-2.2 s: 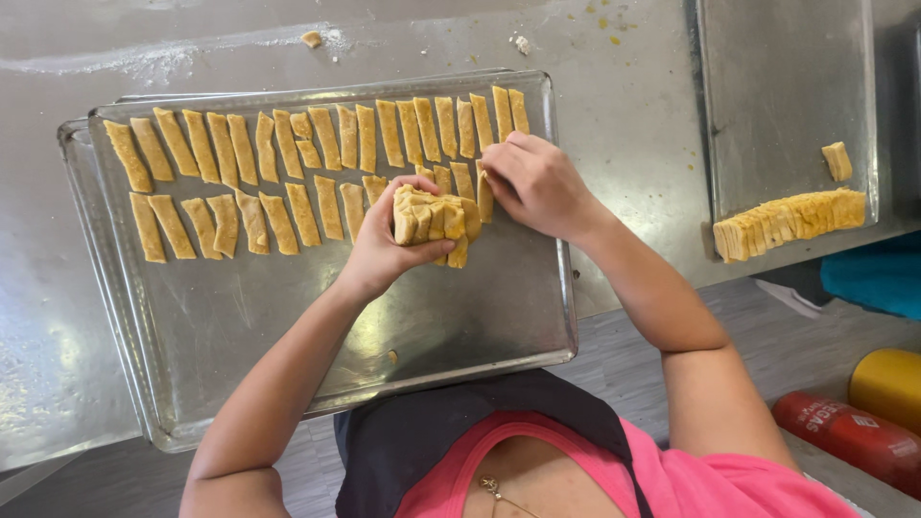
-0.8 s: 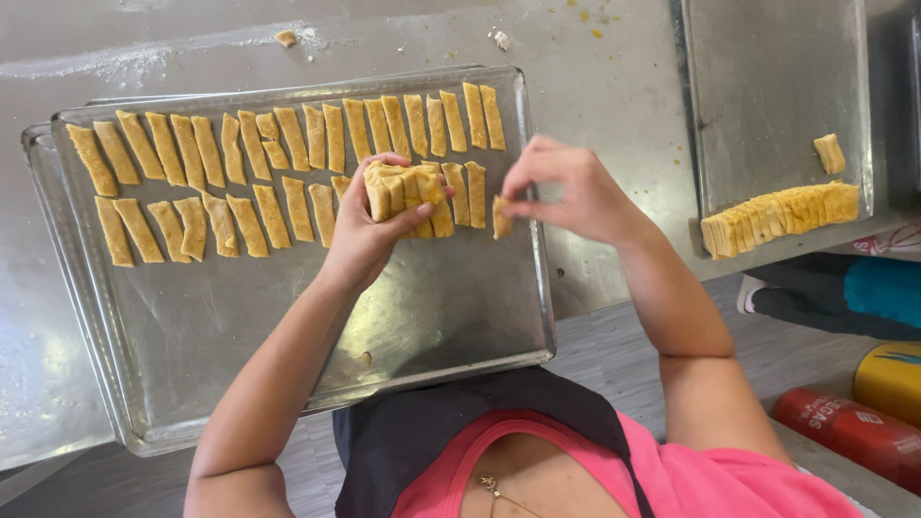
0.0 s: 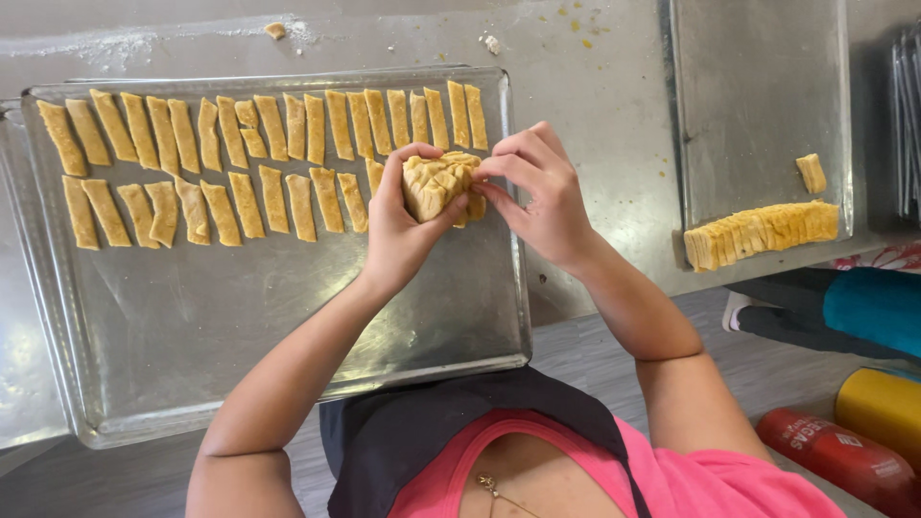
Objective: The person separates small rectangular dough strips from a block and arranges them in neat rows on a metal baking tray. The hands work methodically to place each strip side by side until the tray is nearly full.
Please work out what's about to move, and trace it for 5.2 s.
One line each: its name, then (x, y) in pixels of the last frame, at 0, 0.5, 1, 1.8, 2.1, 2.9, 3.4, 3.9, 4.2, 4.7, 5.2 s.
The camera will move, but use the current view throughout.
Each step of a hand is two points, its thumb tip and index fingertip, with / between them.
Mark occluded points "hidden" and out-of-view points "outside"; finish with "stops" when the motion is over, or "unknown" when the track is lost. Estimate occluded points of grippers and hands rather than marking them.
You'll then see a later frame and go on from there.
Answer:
block of sliced dough: (437, 184) (432, 191) (436, 197) (452, 180) (430, 178) (425, 199) (274, 261) (299, 279) (306, 275) (333, 274) (312, 266)
dough strip: hidden (499, 214) (497, 180) (603, 174) stops
dough strip: hidden hidden hidden hidden (510, 157) (599, 116) stops
dough strip: hidden hidden hidden hidden hidden hidden (366, 296) (323, 255) stops
left hand: (465, 200)/(435, 156) (448, 194)/(425, 158) (456, 209)/(435, 171) (473, 194)/(447, 150) (443, 183)/(423, 147) (449, 214)/(421, 170) (287, 261)/(254, 227) (316, 282)/(286, 247) (327, 280)/(301, 241) (361, 287)/(337, 232) (328, 273)/(304, 217)
right hand: (482, 186)/(483, 174) (516, 213)/(521, 204) (488, 179)/(494, 167) (500, 191)/(501, 177) (508, 145)/(515, 132) (467, 206)/(464, 178) (387, 285)/(387, 268) (349, 234)/(355, 224) (355, 266)/(349, 232) (362, 266)/(354, 245) (387, 298)/(386, 289)

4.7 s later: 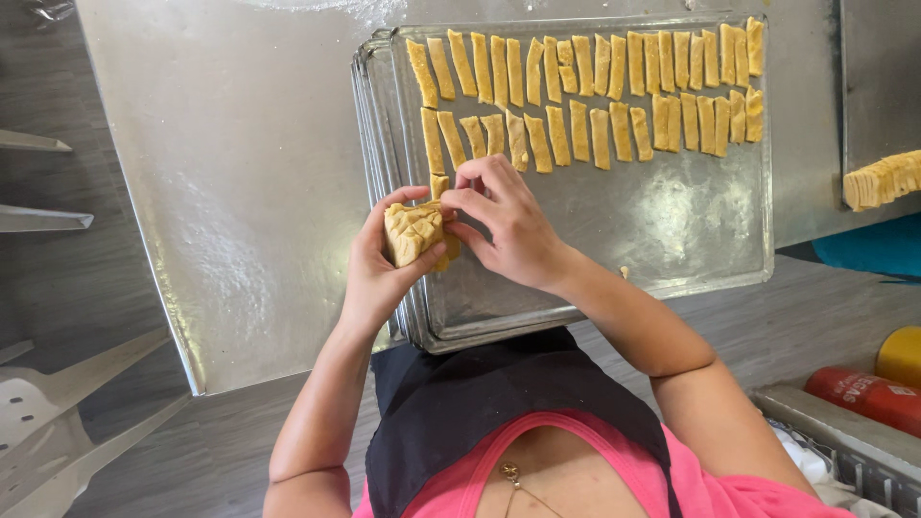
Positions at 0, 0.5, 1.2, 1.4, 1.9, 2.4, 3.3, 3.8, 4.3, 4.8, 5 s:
block of sliced dough: (417, 233) (396, 225) (404, 227) (393, 226) (410, 229) (417, 220) (420, 222) (404, 215) (420, 224) (400, 205) (408, 205)
dough strip: hidden (453, 243) (459, 208) (487, 238) (463, 207) (383, 196) stops
dough strip: hidden hidden hidden hidden hidden (470, 236) (462, 203) stops
dough strip: hidden hidden hidden hidden hidden hidden hidden (482, 230) (477, 212) (454, 200) (454, 200)
dough strip: hidden hidden hidden hidden hidden hidden hidden hidden hidden (503, 238) (482, 204)
left hand: (444, 248)/(423, 191) (412, 232)/(389, 176) (412, 231)/(397, 177) (403, 231)/(387, 173) (423, 237)/(406, 182) (434, 232)/(416, 173) (437, 236)/(424, 179) (416, 222)/(399, 167) (436, 231)/(416, 168) (416, 204)/(397, 161) (417, 207)/(400, 168)
right hand: (446, 226)/(442, 203) (474, 258)/(476, 247) (475, 205)/(481, 198) (499, 227)/(503, 225) (474, 214)/(472, 189) (473, 253)/(472, 240) (459, 220)/(459, 190) (482, 221)/(486, 208) (471, 216)/(472, 193) (504, 245)/(505, 230) (477, 197)/(486, 182)

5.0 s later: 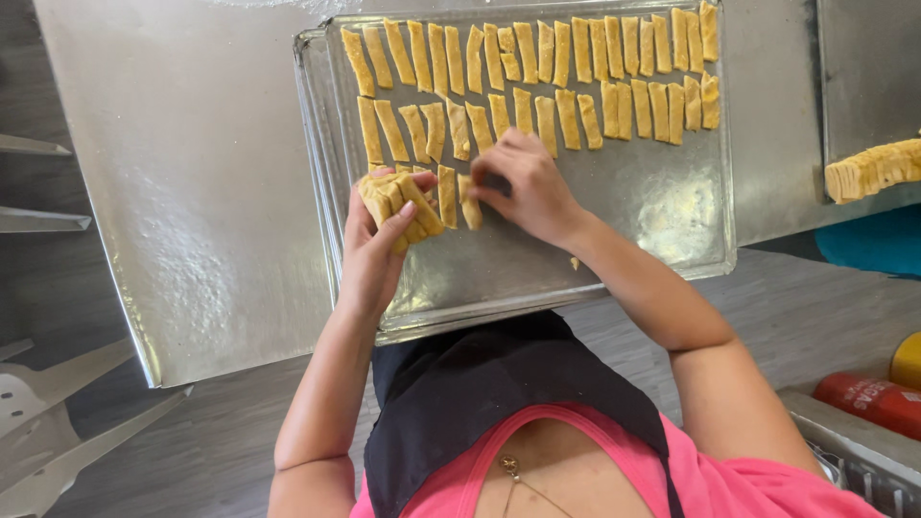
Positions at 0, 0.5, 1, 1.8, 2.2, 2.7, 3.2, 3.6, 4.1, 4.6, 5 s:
block of sliced dough: (400, 206) (422, 209) (442, 222) (393, 219) (427, 238) (425, 224) (412, 214) (435, 212) (406, 209) (438, 208) (439, 217)
dough strip: (469, 201) hidden hidden (426, 194) stops
dough strip: hidden hidden hidden (475, 268) (457, 203) (431, 174) (431, 174) (431, 174) (431, 174) hidden hidden
dough strip: hidden hidden hidden hidden hidden hidden (479, 225) (462, 206) (437, 178) stops
dough strip: hidden hidden hidden hidden hidden hidden hidden hidden (465, 198) (441, 174) (441, 174)
left hand: (409, 207)/(391, 169) (430, 218)/(418, 184) (441, 218)/(438, 187) (397, 213)/(383, 185) (442, 241)/(430, 209) (431, 223)/(420, 183) (414, 205)/(401, 165) (436, 209)/(421, 158) (401, 201)/(385, 154) (445, 213)/(426, 155) (442, 213)/(432, 164)
right hand: (469, 196)/(477, 180) (439, 215)/(429, 184) (458, 213)/(465, 203) (502, 267)/(494, 256) (468, 194)/(465, 175) (455, 227)/(453, 200) (473, 214)/(473, 201) (454, 210)/(445, 179) (466, 190)/(473, 170) (455, 203)/(458, 188) (473, 215)/(476, 200)

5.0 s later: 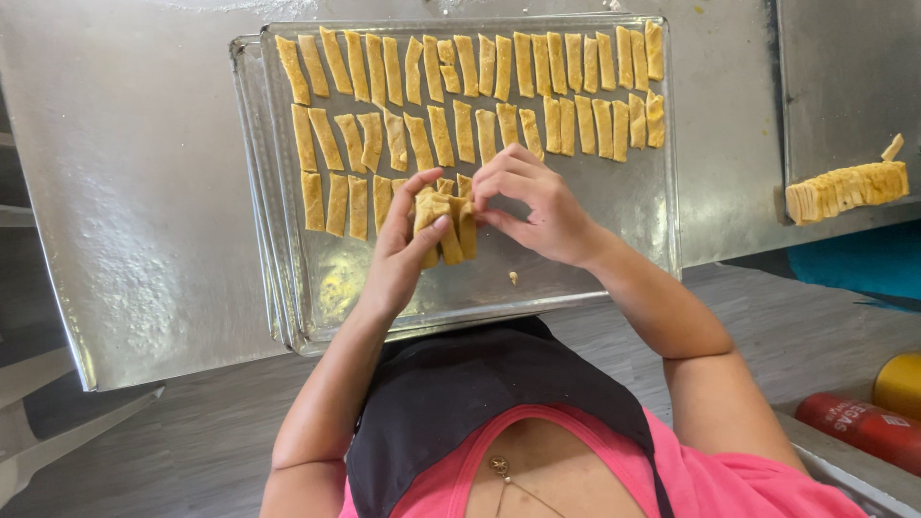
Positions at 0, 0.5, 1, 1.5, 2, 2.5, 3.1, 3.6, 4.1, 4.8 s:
block of sliced dough: (443, 223) (442, 219) (435, 216) (415, 211) (423, 215) (424, 215) (436, 230) (435, 237) (425, 226) (444, 235)
dough strip: hidden hidden hidden (493, 234) (478, 197) (457, 220) stops
dough strip: hidden hidden hidden hidden hidden hidden (486, 272) (488, 221) stops
dough strip: hidden hidden hidden hidden hidden hidden hidden hidden (450, 245) (496, 211)
left hand: (446, 219)/(438, 170) (454, 223)/(439, 171) (448, 221)/(433, 168) (406, 203)/(402, 161) (418, 210)/(413, 163) (424, 210)/(416, 156) (433, 223)/(423, 176) (443, 235)/(422, 178) (428, 225)/(421, 176) (448, 228)/(422, 166)
right hand: (478, 222)/(482, 208) (467, 218)/(461, 198) (468, 213)/(457, 196) (507, 244)/(509, 233) (480, 188)/(486, 171) (467, 211)/(466, 192) (486, 256)/(492, 244) (475, 221)/(482, 209) (464, 258)/(471, 245) (508, 231)/(502, 209)

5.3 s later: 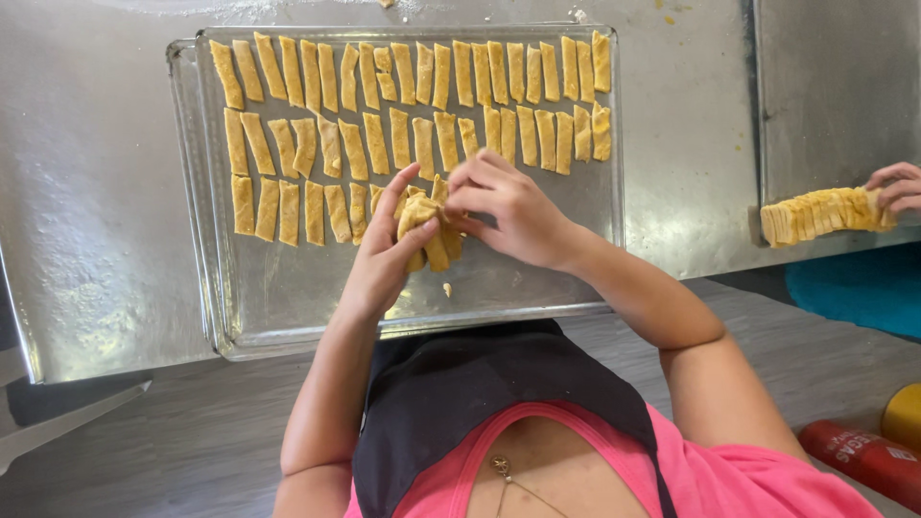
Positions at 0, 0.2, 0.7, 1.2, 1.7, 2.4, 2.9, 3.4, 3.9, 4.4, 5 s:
block of sliced dough: (427, 229) (394, 212) (427, 218) (452, 206) (435, 203) (455, 192) (452, 185) (463, 203) (417, 205) (454, 210) (458, 209)
dough strip: (399, 216) (363, 221) stops
dough strip: hidden (463, 249) (478, 207) (436, 213) (385, 220) stops
dough strip: hidden hidden hidden hidden (486, 246) (406, 203) stops
dough strip: hidden hidden hidden hidden hidden hidden (505, 204) (464, 200) (418, 196) stops
dough strip: hidden hidden hidden hidden hidden hidden hidden hidden (497, 253) (470, 225) (470, 225)
left hand: (434, 221)/(415, 164) (396, 195)/(384, 159) (408, 198)/(423, 163) (448, 207)/(431, 155) (431, 196)/(417, 155) (460, 185)/(439, 135) (461, 180)/(442, 130) (456, 197)/(460, 145) (404, 190)/(402, 145) (445, 203)/(446, 154) (449, 201)/(446, 148)
right hand: (452, 226)/(450, 212) (496, 265)/(496, 250) (473, 208)/(470, 182) (466, 212)/(466, 192) (502, 236)/(503, 225) (496, 197)/(488, 186) (506, 184)/(506, 168) (473, 198)/(475, 181) (502, 232)/(505, 220) (467, 203)/(463, 181) (471, 208)/(479, 200)

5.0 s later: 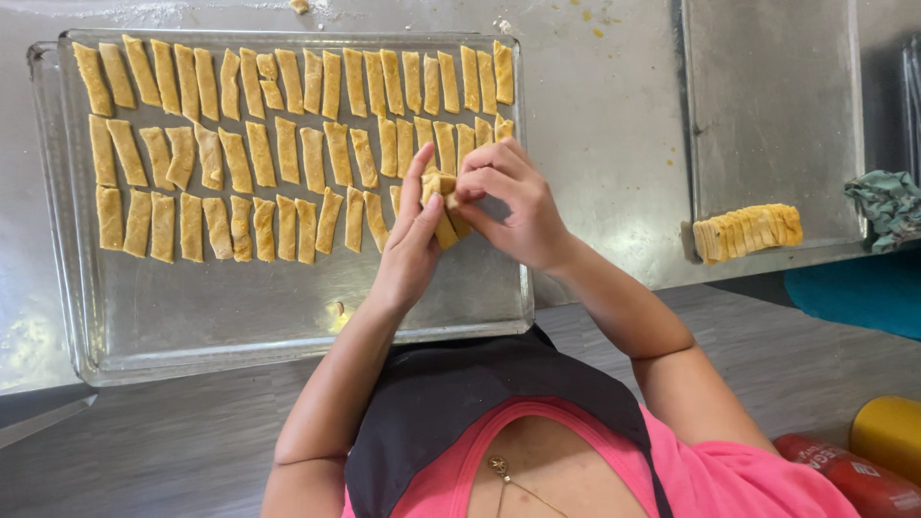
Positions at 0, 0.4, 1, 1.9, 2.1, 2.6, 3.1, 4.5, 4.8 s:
block of sliced dough: (443, 206) (415, 201) (436, 202) (458, 203) (457, 194) (436, 201) (450, 221) (327, 264) (338, 265)
dough strip: (456, 210) (479, 219) (470, 234) stops
dough strip: hidden hidden (461, 211) (496, 218) stops
dough strip: hidden hidden hidden hidden hidden (504, 195) (529, 225) stops
left hand: (434, 197)/(431, 146) (402, 189)/(400, 136) (422, 190)/(426, 144) (461, 204)/(456, 144) (453, 184)/(459, 142) (419, 178)/(429, 140) (435, 208)/(437, 158) (328, 270)/(318, 218) (345, 274)/(335, 226)
right hand: (457, 204)/(465, 195) (471, 209)/(481, 190) (476, 232)/(478, 220) (473, 191)/(475, 168) (473, 184)/(471, 174) (495, 184)/(504, 173) (473, 220)/(478, 189) (361, 264)/(353, 247) (350, 277)/(353, 264)

